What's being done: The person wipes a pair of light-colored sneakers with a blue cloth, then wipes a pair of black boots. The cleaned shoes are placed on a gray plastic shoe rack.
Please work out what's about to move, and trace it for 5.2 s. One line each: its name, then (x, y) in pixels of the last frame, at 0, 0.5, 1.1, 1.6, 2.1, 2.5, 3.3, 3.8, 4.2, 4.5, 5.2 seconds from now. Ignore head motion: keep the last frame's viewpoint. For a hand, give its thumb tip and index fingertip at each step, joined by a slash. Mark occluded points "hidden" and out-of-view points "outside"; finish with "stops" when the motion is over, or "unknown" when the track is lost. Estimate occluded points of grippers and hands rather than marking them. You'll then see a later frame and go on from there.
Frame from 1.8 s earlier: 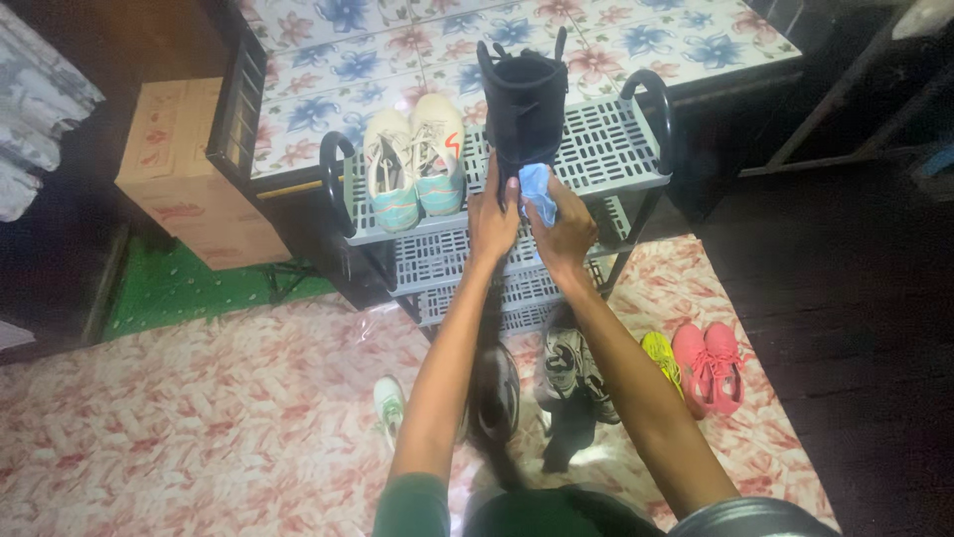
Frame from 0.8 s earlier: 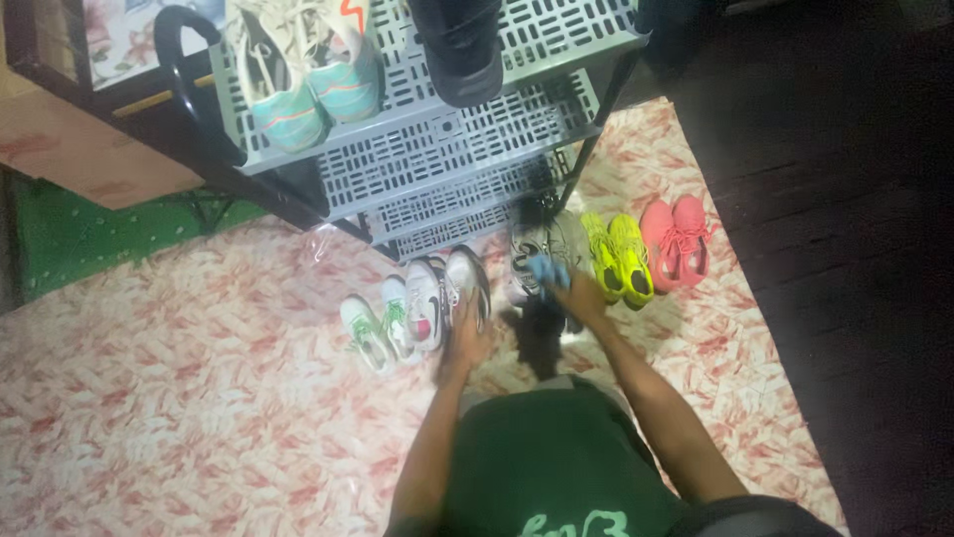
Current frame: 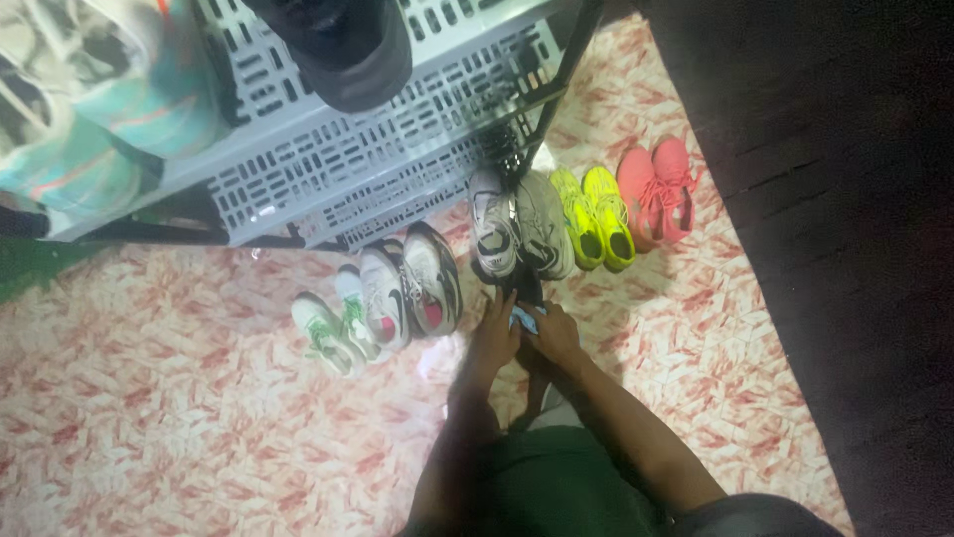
black boot: (526, 306) (520, 305) (533, 384) (538, 361) (505, 334) (544, 434) (576, 411) (589, 417) (555, 395) hidden hidden
blue cloth: (526, 318) (525, 318) (554, 344) (594, 293) (533, 284) (554, 282) (564, 289) (584, 274) (552, 294) (626, 239) (583, 262)
left hand: (517, 326)/(513, 290) (519, 320)/(509, 289) (550, 372)/(513, 322) (545, 342)/(503, 306) (518, 314)/(484, 276) (536, 319)/(493, 276) (528, 302)/(484, 264) (521, 286)/(482, 250) (506, 288)/(481, 257) (508, 294)/(477, 256) (505, 285)/(475, 246)
right hand: (522, 330)/(521, 301) (532, 328)/(524, 304) (561, 355)/(562, 340) (581, 295)/(607, 271) (522, 329)/(532, 296) (543, 311)/(561, 282) (546, 332)/(567, 284) (559, 298)/(571, 270) (544, 322)/(551, 284) (594, 274)/(610, 249) (564, 291)/(581, 255)

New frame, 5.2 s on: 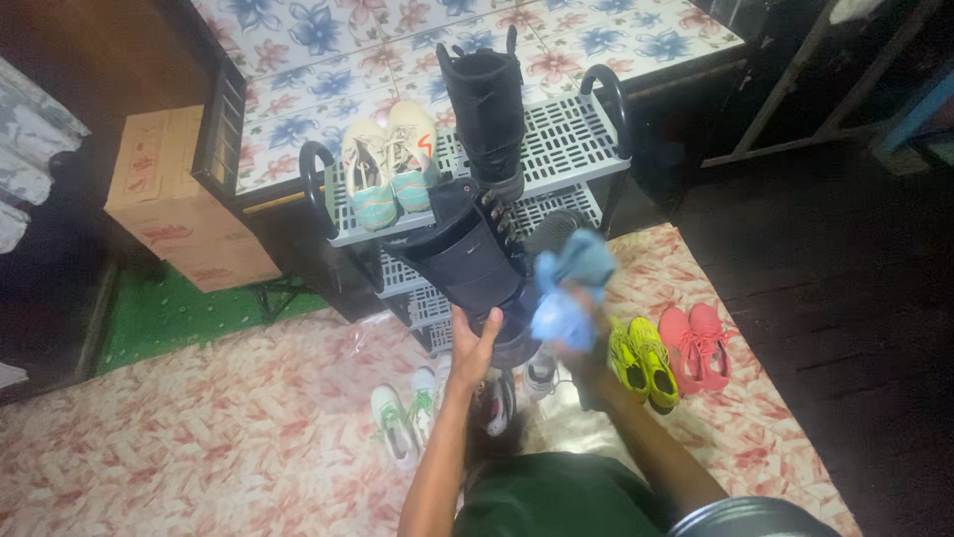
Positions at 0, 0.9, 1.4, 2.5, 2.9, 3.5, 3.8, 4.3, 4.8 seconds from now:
black boot: (477, 272) (485, 259) (496, 275) (506, 282) (507, 276) (577, 303) (562, 299) (587, 318) (530, 292)
blue cloth: (571, 288) (524, 342) (643, 242) (586, 301) (583, 292) (639, 239) (656, 296) (649, 230) (617, 339)
left hand: (500, 311)/(472, 278) (504, 315)/(476, 282) (507, 318)/(480, 281) (487, 310)/(530, 307) (493, 315)/(531, 313) (518, 329)/(561, 325) (515, 333)/(559, 330) (526, 343)/(567, 334) (504, 332)/(551, 324)
right hand: (555, 316)/(569, 281) (512, 353)/(519, 323) (606, 251)/(629, 231) (555, 312)/(559, 298) (564, 294)/(566, 277) (619, 262)/(618, 249) (605, 309)/(606, 292) (641, 238)/(637, 219) (583, 352)/(605, 317)

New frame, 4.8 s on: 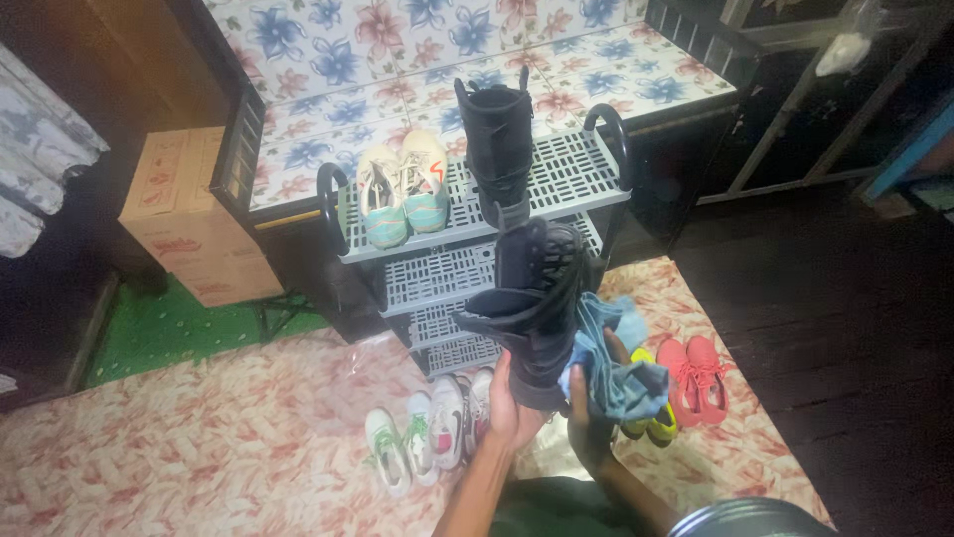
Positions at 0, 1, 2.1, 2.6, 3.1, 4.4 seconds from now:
black boot: (532, 310) (536, 308) (616, 316) (594, 284) (565, 270) (551, 306)
blue cloth: (614, 358) (624, 345) (645, 277) (694, 326) (629, 332) (602, 325)
left hand: (506, 348)/(551, 342) (507, 339)/(559, 343) (555, 371)/(558, 331) (573, 365)/(556, 321) (561, 345)/(566, 327) (491, 353)/(513, 337)
right hand: (582, 370)/(603, 337) (587, 353)/(600, 324) (635, 333)/(647, 312) (631, 333)/(644, 303) (598, 347)/(613, 317) (568, 349)/(583, 317)

